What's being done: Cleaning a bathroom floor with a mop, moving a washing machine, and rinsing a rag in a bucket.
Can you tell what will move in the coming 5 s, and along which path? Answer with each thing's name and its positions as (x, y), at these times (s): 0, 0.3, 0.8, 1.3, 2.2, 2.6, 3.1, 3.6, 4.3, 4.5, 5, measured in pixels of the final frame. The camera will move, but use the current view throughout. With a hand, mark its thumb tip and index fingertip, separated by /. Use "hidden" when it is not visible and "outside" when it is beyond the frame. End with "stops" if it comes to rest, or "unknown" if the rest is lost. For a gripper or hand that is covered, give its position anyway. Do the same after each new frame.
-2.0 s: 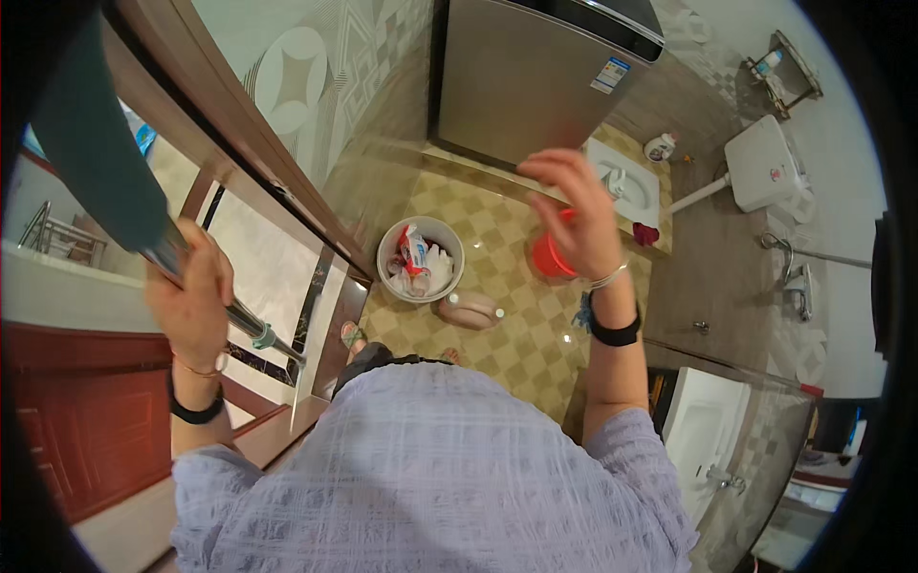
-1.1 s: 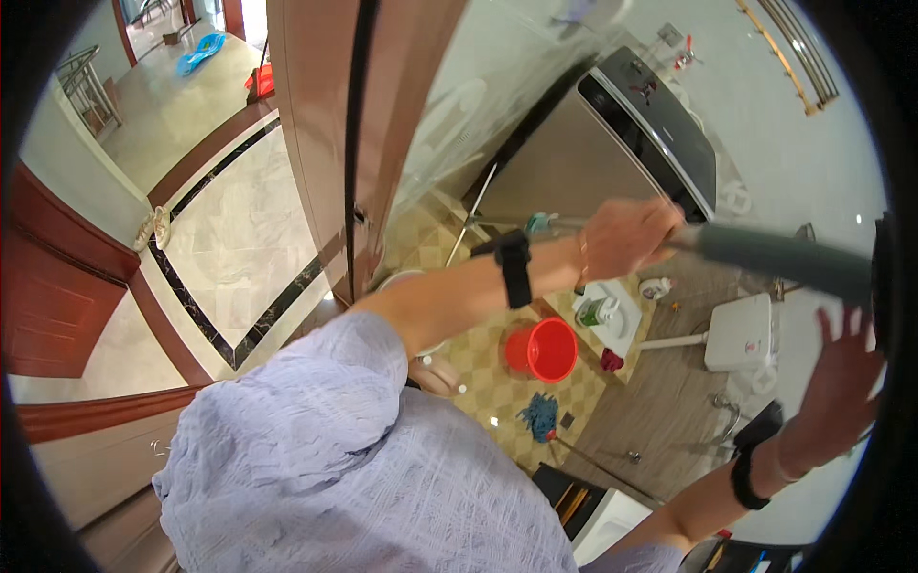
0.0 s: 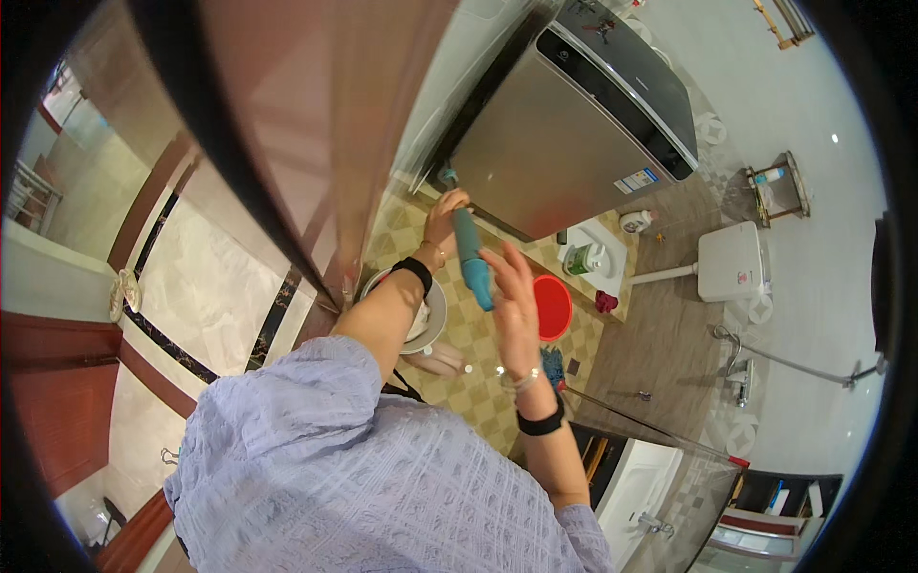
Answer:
long floor squeegee with teal grip: (452, 182) (443, 194) (470, 245) (488, 284) (532, 313) (513, 298) (536, 321) (541, 324) (556, 323) (557, 345) (518, 306)
left hand: (469, 212)/(467, 204) (457, 225)/(455, 217) (507, 286)/(513, 278) (527, 338)/(539, 332) (523, 365)/(536, 363) (508, 350)/(521, 350) (535, 387)/(548, 389) (531, 378)/(541, 379) (536, 370)/(539, 374) (538, 400)/(547, 403) (549, 368)/(561, 367)
right hand: (499, 295)/(492, 254) (444, 284)/(466, 259) (594, 349)/(597, 341) (643, 426)/(636, 416) (575, 440)/(575, 445) (566, 432)/(567, 436) (600, 471)/(597, 475) (592, 454)/(589, 458) (577, 437)/(575, 442) (597, 475)/(594, 480) (659, 448)/(650, 452)

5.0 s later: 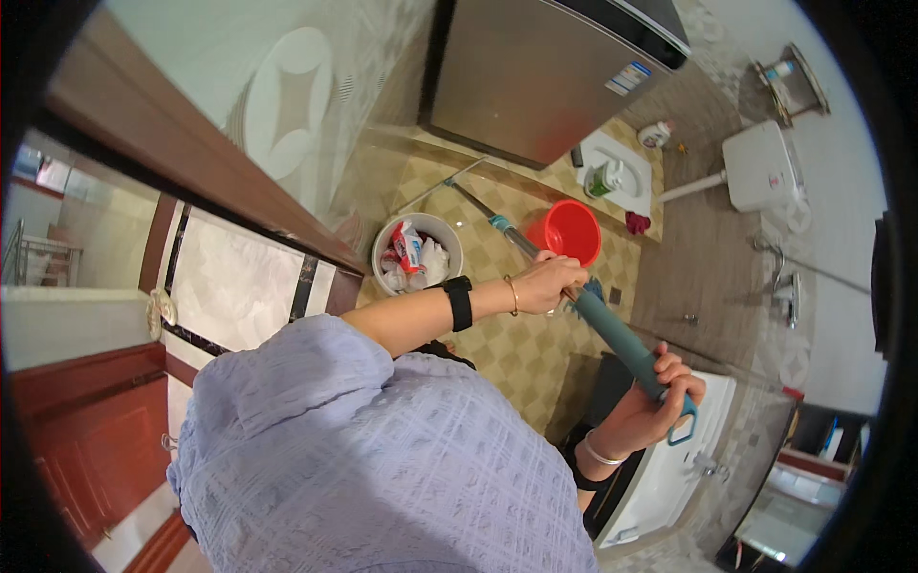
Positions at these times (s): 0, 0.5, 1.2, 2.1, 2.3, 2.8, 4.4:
long floor squeegee with teal grip: (501, 223) (432, 170) (421, 138) (454, 199) (478, 212) (597, 259) (717, 175)
left hand: (560, 294)/(572, 290) (505, 210)/(508, 204) (456, 177)/(455, 174) (496, 262)/(510, 260) (504, 272)/(516, 273) (589, 318)/(609, 316) (714, 199)/(719, 194)
right hand: (684, 381)/(674, 387) (585, 270)/(598, 276) (446, 223)/(450, 224) (580, 352)/(590, 350) (561, 357)/(582, 351) (729, 445)/(717, 450) (797, 221)/(795, 222)

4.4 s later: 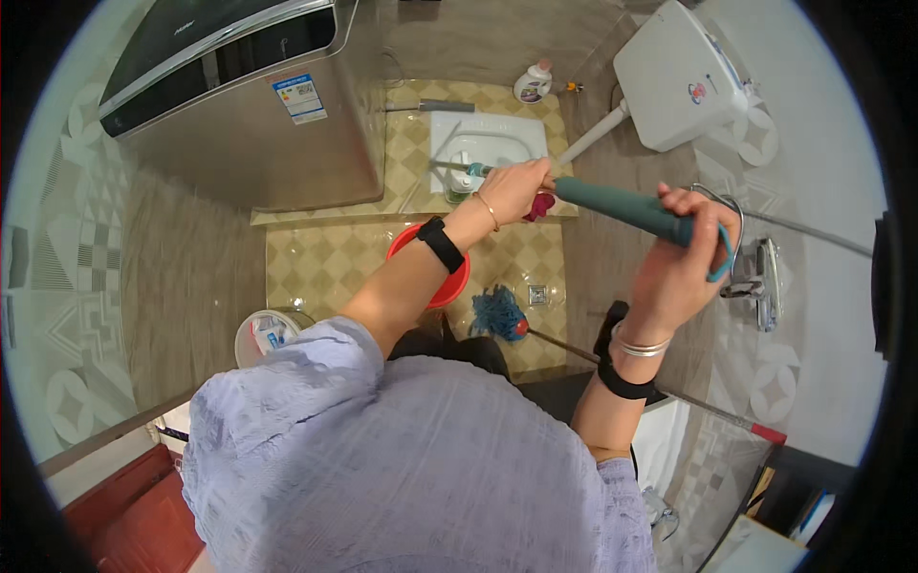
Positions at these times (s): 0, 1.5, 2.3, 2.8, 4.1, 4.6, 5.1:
long floor squeegee with teal grip: (476, 170) (536, 68) (556, 59) (538, 45) (525, 73) (512, 86) (515, 122)
left hand: (538, 188)/(543, 175) (568, 110)/(574, 100) (617, 109)/(624, 98) (547, 85)/(554, 82) (568, 109)/(568, 103) (547, 113)/(541, 112) (559, 147)/(554, 146)
right hand: (708, 209)/(701, 211) (698, 65)/(695, 69) (785, 107)/(783, 108) (624, 60)/(638, 69) (654, 70)/(670, 82) (606, 106)/(625, 109) (632, 143)/(654, 148)

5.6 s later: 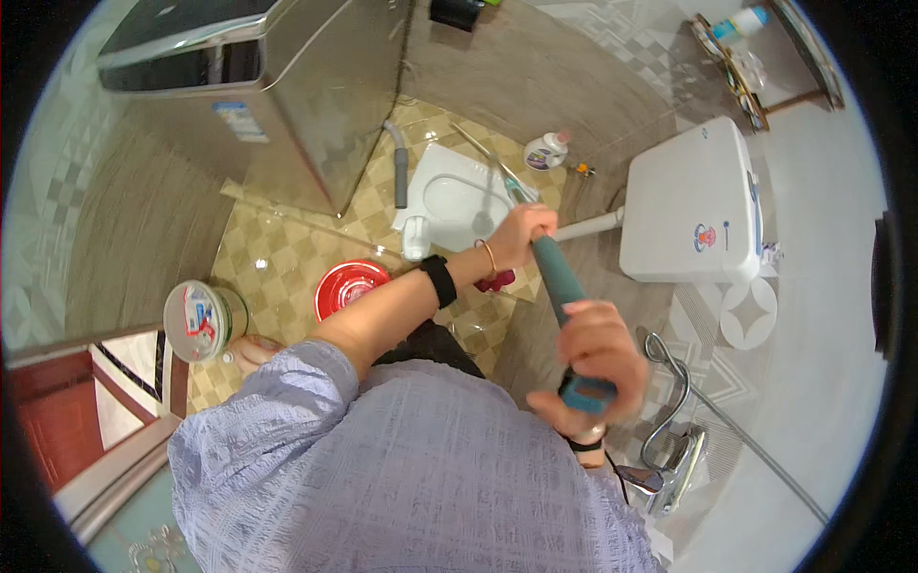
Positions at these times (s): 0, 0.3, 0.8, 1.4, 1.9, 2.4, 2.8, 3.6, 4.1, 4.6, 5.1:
long floor squeegee with teal grip: (514, 186) (504, 161) (560, 191) (561, 262) (551, 276) (502, 139) (508, 93) (548, 92) (532, 121) (511, 185) (381, 228)
left hand: (550, 242)/(539, 232) (508, 221)/(505, 215) (565, 248)/(563, 243) (570, 331)/(579, 325) (564, 336)/(573, 336) (521, 178)/(527, 176) (507, 135)/(513, 132) (590, 122)/(591, 107) (579, 146)/(574, 138) (634, 228)/(629, 209) (497, 188)/(488, 185)
right hand: (537, 376)/(581, 364) (515, 308)/(538, 305) (586, 341)/(608, 340) (661, 446)/(667, 445) (648, 448)/(643, 453) (611, 255)/(611, 254) (606, 153)/(606, 154) (749, 91)/(733, 108) (725, 124)/(706, 144) (831, 378)/(831, 354) (734, 222)/(723, 232)

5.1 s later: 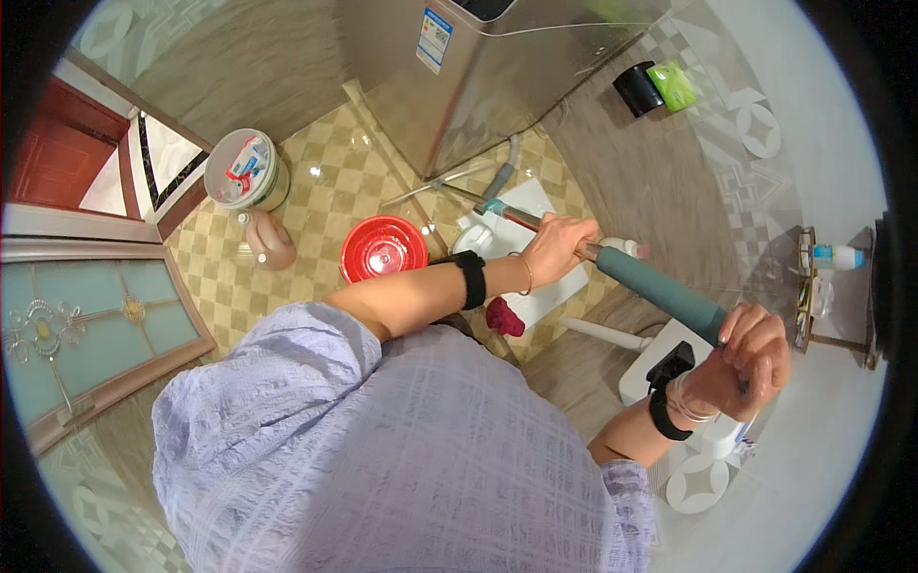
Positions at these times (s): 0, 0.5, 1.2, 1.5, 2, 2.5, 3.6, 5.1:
long floor squeegee with teal grip: (495, 206) (536, 219) (560, 241) (553, 232) (569, 247) (525, 216) (535, 163) (594, 184)
green and white detergent jug: (472, 239) (472, 239) (472, 239) (472, 239) (472, 239) (472, 239) (466, 245) (586, 297)
left hand: (588, 247)/(585, 239) (624, 276)/(634, 265) (631, 302)/(633, 290) (634, 295)/(636, 286) (644, 307)/(645, 294) (605, 273)/(608, 261) (527, 88)/(514, 100) (594, 138)/(570, 144)
right hand: (763, 372)/(748, 379) (793, 383)/(773, 390) (770, 395)/(752, 406) (778, 414)/(759, 422) (778, 397)/(764, 410) (743, 382)/(735, 388) (454, 241)/(460, 248) (505, 217)/(533, 193)

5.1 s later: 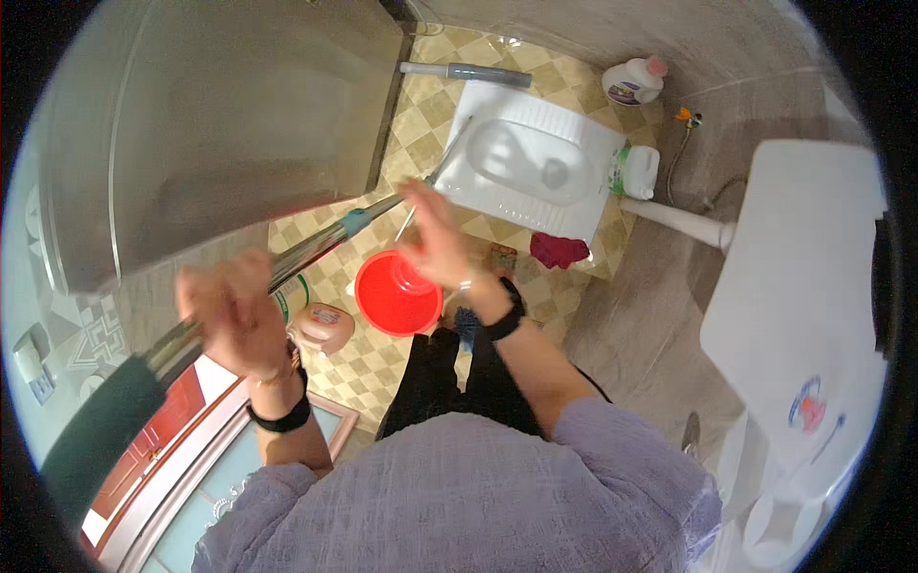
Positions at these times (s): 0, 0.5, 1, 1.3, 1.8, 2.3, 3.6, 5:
long floor squeegee with teal grip: (354, 222) (314, 388) (304, 376) (319, 281) (265, 396) (279, 398) (227, 382) (153, 332)
left hand: (200, 300)/(222, 304) (272, 482)/(267, 459) (261, 528)/(238, 508) (255, 445)/(248, 430) (194, 520)/(194, 511) (185, 479)/(186, 474) (210, 465)/(203, 465) (122, 415)/(115, 417)
right hand: (403, 242)/(405, 187) (346, 338)/(346, 341) (351, 264)/(361, 259) (362, 203)/(372, 196) (318, 334)/(316, 331) (337, 340)/(338, 335) (260, 311)/(259, 311) (201, 283)/(203, 283)

